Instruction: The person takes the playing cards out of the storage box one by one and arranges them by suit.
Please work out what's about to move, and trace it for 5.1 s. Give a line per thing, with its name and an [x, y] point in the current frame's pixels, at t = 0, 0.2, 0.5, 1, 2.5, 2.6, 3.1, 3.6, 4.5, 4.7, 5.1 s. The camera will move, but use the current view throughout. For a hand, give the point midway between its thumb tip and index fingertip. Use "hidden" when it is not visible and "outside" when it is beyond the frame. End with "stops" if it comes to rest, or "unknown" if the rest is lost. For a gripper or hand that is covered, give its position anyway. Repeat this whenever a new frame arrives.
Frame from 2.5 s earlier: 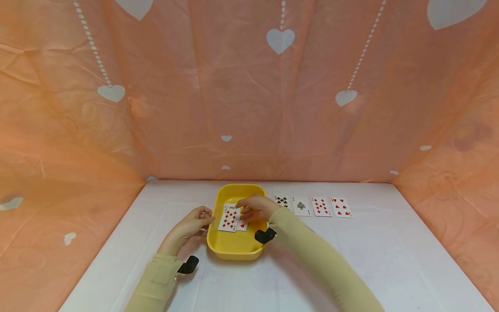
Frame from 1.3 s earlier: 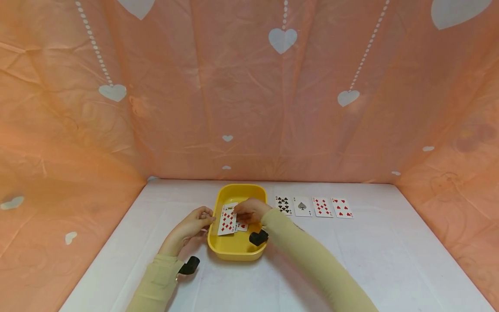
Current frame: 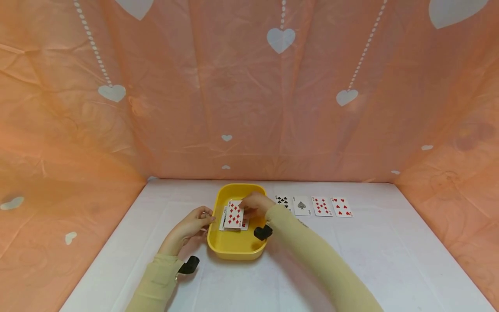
ten of diamonds card: [235, 214] [235, 209] [241, 202] [271, 207] [332, 231] [332, 231] [331, 230] [328, 233] stops
right hand: [235, 208] [236, 202] [242, 194] [271, 199] [334, 226] [334, 225] [333, 226] [335, 227] [297, 187] [276, 183] [245, 192]

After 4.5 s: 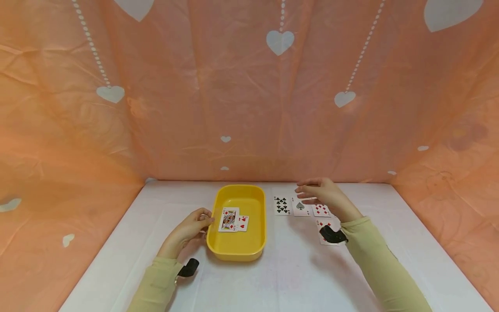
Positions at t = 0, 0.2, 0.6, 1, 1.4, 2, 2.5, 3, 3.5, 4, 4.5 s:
king of diamonds card: [228, 219] [228, 219] [228, 219] [228, 219] [228, 219] [228, 219] [228, 219] [227, 222] [228, 223] [230, 216] [234, 207]
right hand: [296, 188] [275, 184] [244, 193] [232, 204] [231, 207] [229, 207] [229, 209] [227, 213] [230, 212] [233, 209] [239, 198]

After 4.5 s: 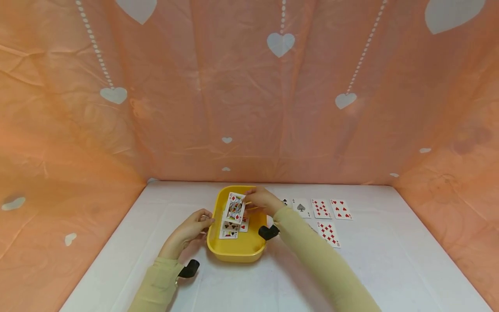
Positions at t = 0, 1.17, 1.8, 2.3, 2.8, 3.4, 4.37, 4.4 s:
king of diamonds card: [235, 208] [306, 222] [341, 257] [342, 263] stops
right hand: [240, 199] [307, 211] [338, 245] [341, 252] [343, 254] [344, 252] [269, 198] [266, 198]

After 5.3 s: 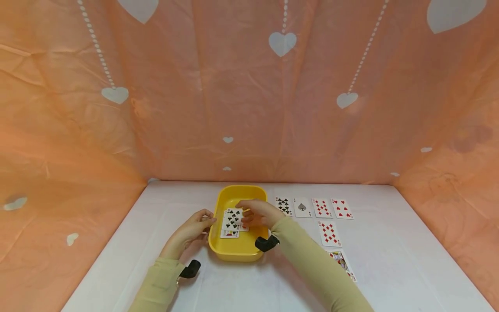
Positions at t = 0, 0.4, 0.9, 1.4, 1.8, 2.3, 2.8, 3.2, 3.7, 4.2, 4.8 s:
eight of clubs card: [232, 219] [229, 220] [229, 219] [229, 221] [230, 217] [234, 212] [237, 206] [244, 196] [277, 199] [291, 222] [288, 228]
right hand: [235, 209] [235, 208] [233, 209] [227, 217] [230, 218] [234, 212] [238, 206] [245, 196] [279, 198] [295, 219] [292, 227]

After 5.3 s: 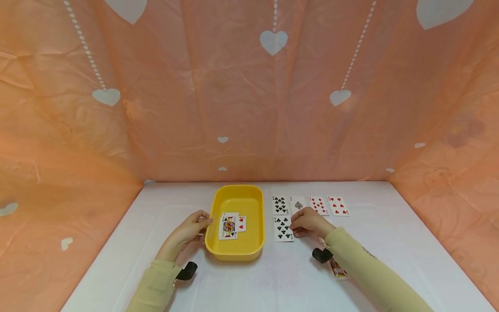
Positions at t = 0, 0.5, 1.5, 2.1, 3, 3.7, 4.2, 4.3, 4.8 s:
jack of spades card: [229, 226] [229, 226] [229, 226] [229, 226] [219, 225] [221, 227] [226, 233] [226, 234] [224, 239]
right hand: [287, 226] [289, 225] [240, 199] [229, 214] [225, 214] [222, 217] [223, 221] stops

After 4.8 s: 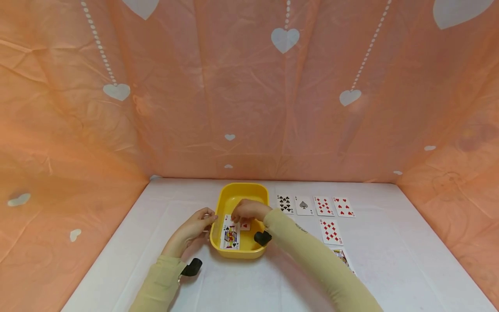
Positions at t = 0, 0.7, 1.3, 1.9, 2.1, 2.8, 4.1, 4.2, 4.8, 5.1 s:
jack of spades card: [231, 237] [233, 239] [233, 237] [230, 235] [231, 233] [258, 212] [309, 231] stops
right hand: [229, 220] [232, 227] [232, 227] [226, 230] [227, 227] [255, 203] [309, 223] stops

